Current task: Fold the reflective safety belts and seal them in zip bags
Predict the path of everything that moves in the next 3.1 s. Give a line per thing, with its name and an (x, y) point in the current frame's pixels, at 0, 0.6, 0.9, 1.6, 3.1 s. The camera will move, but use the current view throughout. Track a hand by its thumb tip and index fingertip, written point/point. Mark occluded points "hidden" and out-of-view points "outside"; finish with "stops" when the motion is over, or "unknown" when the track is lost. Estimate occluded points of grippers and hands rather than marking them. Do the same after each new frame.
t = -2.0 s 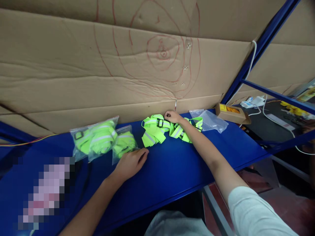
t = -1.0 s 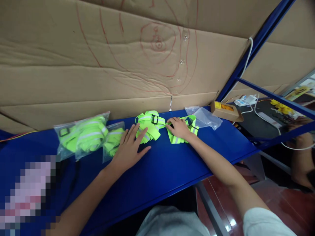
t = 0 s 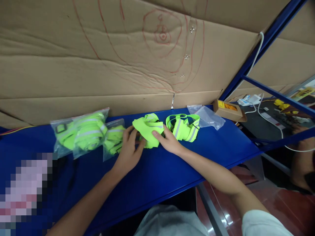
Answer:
neon green reflective belt with black buckle: (148, 129) (147, 133) (141, 135) (146, 143) (148, 135)
left hand: (146, 139)/(143, 130) (144, 143)/(141, 131) (136, 138)/(142, 131) (150, 149)/(151, 145) (131, 132)/(128, 126)
right hand: (152, 134)/(151, 125) (145, 156)/(143, 128) (150, 144)/(147, 128) (148, 153)/(147, 139) (151, 150)/(149, 135)

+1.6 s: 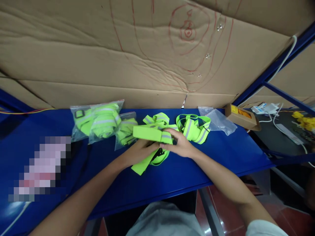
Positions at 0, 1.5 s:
neon green reflective belt with black buckle: (154, 139) (156, 131)
left hand: (161, 145)/(161, 141) (143, 126)/(141, 120)

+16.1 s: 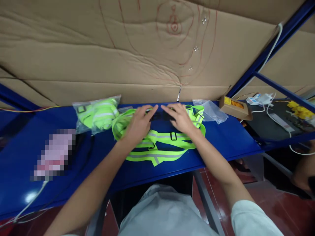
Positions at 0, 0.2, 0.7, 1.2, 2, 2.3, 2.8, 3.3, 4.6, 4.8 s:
neon green reflective belt with black buckle: (157, 138) (157, 138) (159, 139) (157, 126) (153, 125) (156, 122) (155, 125) (158, 140) (156, 148) (156, 147)
left hand: (145, 119)/(155, 107) (145, 124)/(157, 111) (148, 125)/(159, 114) (162, 109)/(159, 73) (156, 86)/(158, 93) (160, 91)/(160, 89) (156, 96)/(157, 93) (165, 126)/(161, 114) (156, 124)/(166, 124) (158, 132)/(167, 125)
right hand: (172, 117)/(161, 107) (167, 123)/(156, 115) (169, 125)/(159, 114) (170, 91)/(164, 62) (161, 93)/(158, 97) (152, 91)/(157, 88) (155, 97)/(155, 93) (154, 121)/(157, 116) (168, 123)/(154, 118) (172, 125)/(160, 107)

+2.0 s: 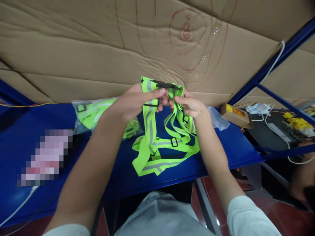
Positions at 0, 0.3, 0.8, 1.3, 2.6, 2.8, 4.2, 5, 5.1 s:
neon green reflective belt with black buckle: (162, 130) (163, 126) (161, 129) (163, 145) (162, 154) (163, 153) (165, 151) (161, 143) (161, 142)
left hand: (170, 91)/(170, 98) (171, 95)/(170, 93) (165, 100)/(165, 97) (171, 131)/(167, 118) (163, 128)/(173, 129) (165, 137)/(174, 130) (160, 120)/(179, 131) (167, 126)/(165, 119) (167, 125)/(159, 117)
right hand: (174, 98)/(167, 101) (161, 94)/(166, 91) (164, 100)/(162, 96) (161, 125)/(163, 120) (175, 128)/(162, 122) (182, 131)/(168, 111) (167, 122)/(174, 115) (171, 120)/(168, 112) (165, 125)/(168, 119)

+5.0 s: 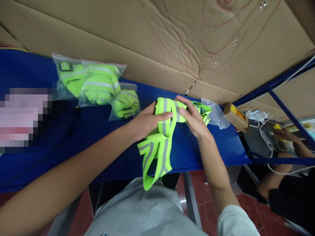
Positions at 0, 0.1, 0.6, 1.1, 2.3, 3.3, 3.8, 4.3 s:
neon green reflective belt with black buckle: (163, 131) (163, 129) (173, 123) (159, 108) (156, 98) (152, 94) (152, 97) (165, 113)
left hand: (176, 114)/(173, 105) (175, 113)/(165, 101) (179, 120)/(183, 118) (156, 92)/(167, 99) (159, 96)/(153, 83) (148, 87)/(141, 74) (146, 84)/(143, 79) (171, 116)/(166, 92)
right hand: (181, 108)/(177, 98) (173, 112)/(175, 106) (181, 111)/(186, 104) (167, 134)/(156, 129) (165, 122)/(171, 113) (178, 121)/(178, 123) (180, 131)/(169, 132) (166, 108)/(165, 104)

